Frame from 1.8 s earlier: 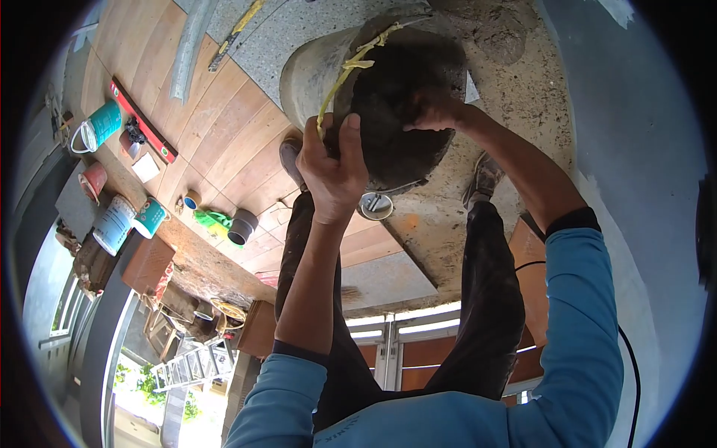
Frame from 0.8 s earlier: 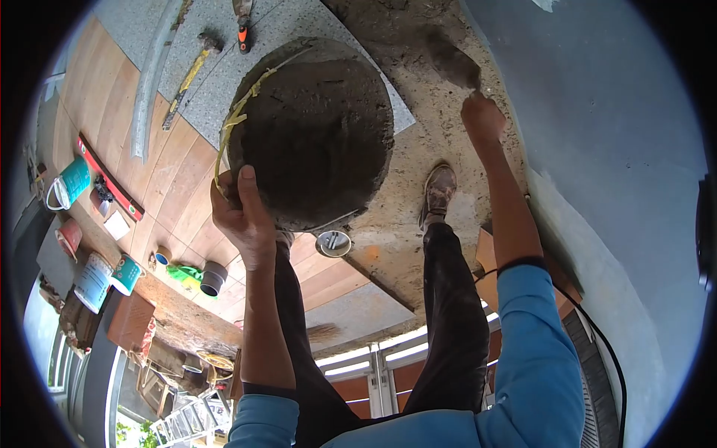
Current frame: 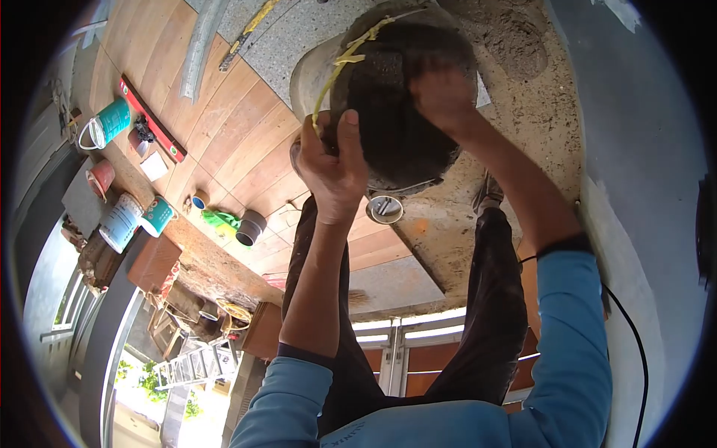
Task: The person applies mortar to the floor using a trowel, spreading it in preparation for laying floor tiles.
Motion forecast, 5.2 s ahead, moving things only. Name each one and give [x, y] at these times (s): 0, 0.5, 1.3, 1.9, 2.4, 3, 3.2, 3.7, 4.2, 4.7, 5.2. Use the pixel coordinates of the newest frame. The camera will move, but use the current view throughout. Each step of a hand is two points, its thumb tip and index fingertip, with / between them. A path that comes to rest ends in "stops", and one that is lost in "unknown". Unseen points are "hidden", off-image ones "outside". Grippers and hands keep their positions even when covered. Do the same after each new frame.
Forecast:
gray mortar bucket with yellow-wrapped handle: [387, 97] [387, 105] [407, 88] [399, 87] [392, 102] [399, 111] [419, 105] [431, 92] [427, 85] [421, 81] [422, 77]
masonry trowel with wooden handle: [409, 69] [401, 112] [529, 106] [568, 70] hidden hidden hidden [451, 141] [559, 57] [546, 41] [542, 38]
left hand: [350, 113]/[342, 120] [352, 125]/[342, 132] [332, 115]/[328, 125] [329, 112]/[327, 118] [371, 128]/[359, 130] [410, 145]/[393, 144] [409, 142]/[393, 138] [379, 123]/[367, 123] [362, 112]/[352, 119] [343, 107]/[339, 120] [338, 100]/[337, 116]
right hand: [421, 99]/[419, 80] [424, 125]/[427, 117] [547, 147]/[544, 150] [570, 118]/[574, 112] [428, 95]/[430, 91] [433, 121]/[441, 118] [434, 144]/[440, 135] [489, 167]/[492, 173] [558, 87]/[557, 92] [548, 72]/[546, 74] [538, 54]/[533, 59]

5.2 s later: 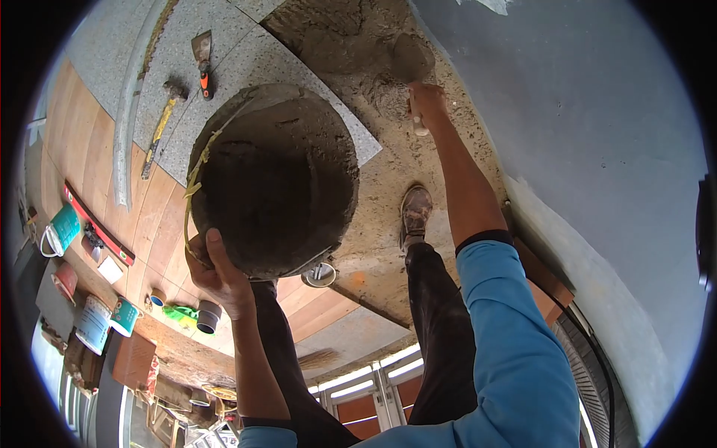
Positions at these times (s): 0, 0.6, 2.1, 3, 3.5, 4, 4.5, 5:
masonry trowel with wooden handle: [412, 67] [418, 69] [421, 84] [335, 56] [343, 72] [366, 83] [398, 123] [399, 110]
left hand: [210, 231]/[217, 240] [204, 227]/[212, 236] [197, 229]/[206, 235] [192, 228]/[199, 233] stops
right hand: [411, 85]/[408, 93] [415, 85]/[411, 92] [431, 104]/[427, 115] [359, 68]/[365, 76] [367, 92]/[372, 95] [383, 105]/[387, 107] [417, 144]/[424, 149] [417, 132]/[423, 136]

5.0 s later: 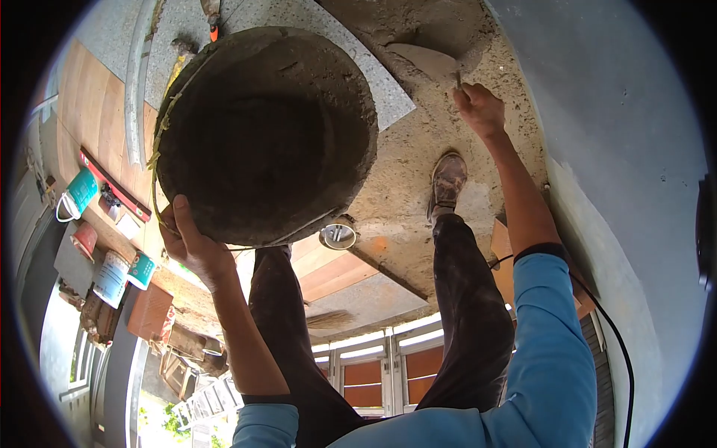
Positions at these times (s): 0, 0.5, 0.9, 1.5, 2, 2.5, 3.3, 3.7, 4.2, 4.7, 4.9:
gray mortar bucket with yellow-wrapped handle: [266, 137] [264, 135] [257, 138] [257, 160] [281, 160] [282, 147] [262, 158] [260, 167] [255, 175] [261, 179] [263, 180]
masonry trowel with wooden handle: [437, 65] [460, 74] [456, 76] [313, 106] [312, 166] [367, 144] [416, 100] [308, 164] [299, 163] [297, 156] [298, 171]
left hand: [176, 198]/[186, 204] [175, 198]/[185, 203] [177, 198]/[185, 203] [230, 206]/[228, 209] [237, 216]/[234, 216] [210, 204]/[219, 214] [211, 199]/[216, 206] [212, 203]/[215, 207] [209, 205]/[210, 207] [226, 204]/[223, 208] [236, 204]/[232, 209]
right hand: [457, 92]/[463, 97] [474, 107]/[480, 110] [473, 116]/[478, 114] [317, 133]/[311, 132] [319, 185]/[322, 173] [414, 171]/[416, 173] [445, 155]/[449, 152] [331, 184]/[334, 183] [320, 179]/[319, 175] [316, 177]/[308, 161] [317, 193]/[314, 181]

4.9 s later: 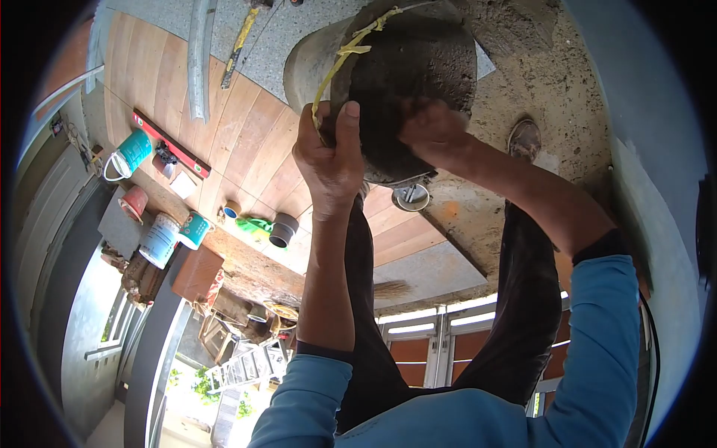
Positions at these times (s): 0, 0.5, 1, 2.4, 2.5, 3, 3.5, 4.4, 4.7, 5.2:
gray mortar bucket with yellow-wrapped handle: [383, 85] [390, 88] [402, 85] [399, 71] [391, 71] [391, 80] [395, 78] [390, 62] [384, 63] [371, 61]
masonry trowel with wooden handle: [392, 109] [409, 73] [420, 104] [551, 48] [542, 54] [412, 72] [411, 112] outside outside [488, 23]
left hand: [352, 104]/[342, 115] [385, 118]/[367, 123] [400, 129]/[381, 134] [344, 100]/[342, 109] [343, 101]/[337, 108] [383, 113]/[368, 119] [383, 121]/[365, 120] [347, 105]/[341, 116] [342, 108]/[331, 112] [320, 98]/[319, 110]
right hand: [412, 130]/[407, 121] [427, 88]/[428, 87] [420, 120]/[423, 114] [563, 93]/[565, 94] [552, 107]/[554, 100] [429, 92]/[427, 93] [428, 130]/[436, 126] [560, 32]/[555, 39] outside [521, 73]/[527, 66]

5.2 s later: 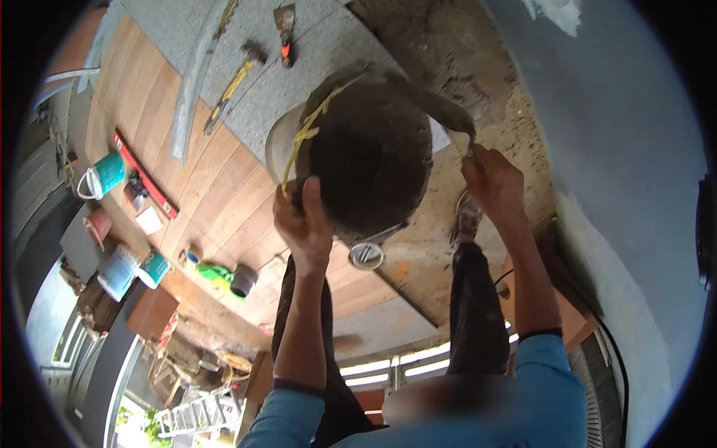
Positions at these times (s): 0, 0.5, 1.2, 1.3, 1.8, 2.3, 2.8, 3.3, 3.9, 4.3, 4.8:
gray mortar bucket with yellow-wrapped handle: [353, 151] [360, 168] [351, 153] [345, 151] [336, 148] [333, 142] [336, 158] [340, 168] [357, 161] [358, 164] [343, 175]
masonry trowel with wooden handle: [448, 115] [371, 165] [376, 181] [408, 151] [414, 34] [415, 41] [396, 124] [360, 147] [350, 155] [354, 131] [367, 215]
left hand: [311, 179]/[307, 186] [341, 196]/[331, 202] [309, 185]/[304, 192] [300, 181]/[298, 189] [290, 179]/[288, 187] [276, 173]/[279, 184] [294, 176]/[293, 186] [291, 185]/[290, 194] [302, 185]/[298, 184] [315, 184]/[310, 185] [305, 187]/[298, 190]
right hand: [469, 159]/[474, 152] [382, 186]/[384, 183] [420, 197]/[423, 197] [454, 184]/[454, 188] [426, 60]/[435, 64] [432, 62]/[442, 67] [427, 155]/[433, 155] [372, 161]/[374, 161] [361, 181]/[362, 173] [363, 154]/[360, 151] [411, 246]/[409, 238]

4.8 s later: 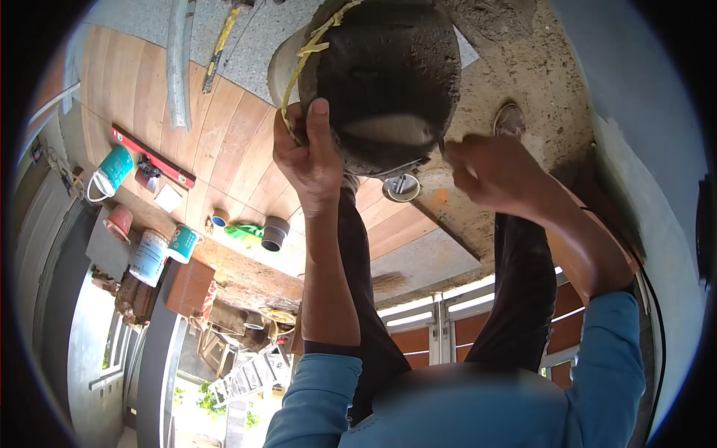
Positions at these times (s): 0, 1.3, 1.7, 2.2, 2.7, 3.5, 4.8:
gray mortar bucket with yellow-wrapped handle: [369, 81] [408, 71] [407, 66] [418, 57] [408, 57] [358, 70] [376, 82]
masonry trowel with wooden handle: [403, 131] [412, 97] [415, 98] [559, 18] [549, 17] [343, 52] [389, 74]
left hand: [322, 101]/[314, 109] [404, 124]/[386, 128] [395, 110]/[377, 114] [387, 94]/[374, 104] [371, 96]/[361, 103] [273, 111]/[278, 121] [344, 97]/[335, 111]
right hand: [461, 164]/[458, 154] [415, 114]/[420, 110] [459, 115]/[463, 117] [560, 51]/[559, 54] [553, 47]/[554, 47] [374, 72]/[373, 67] [404, 92]/[399, 89]

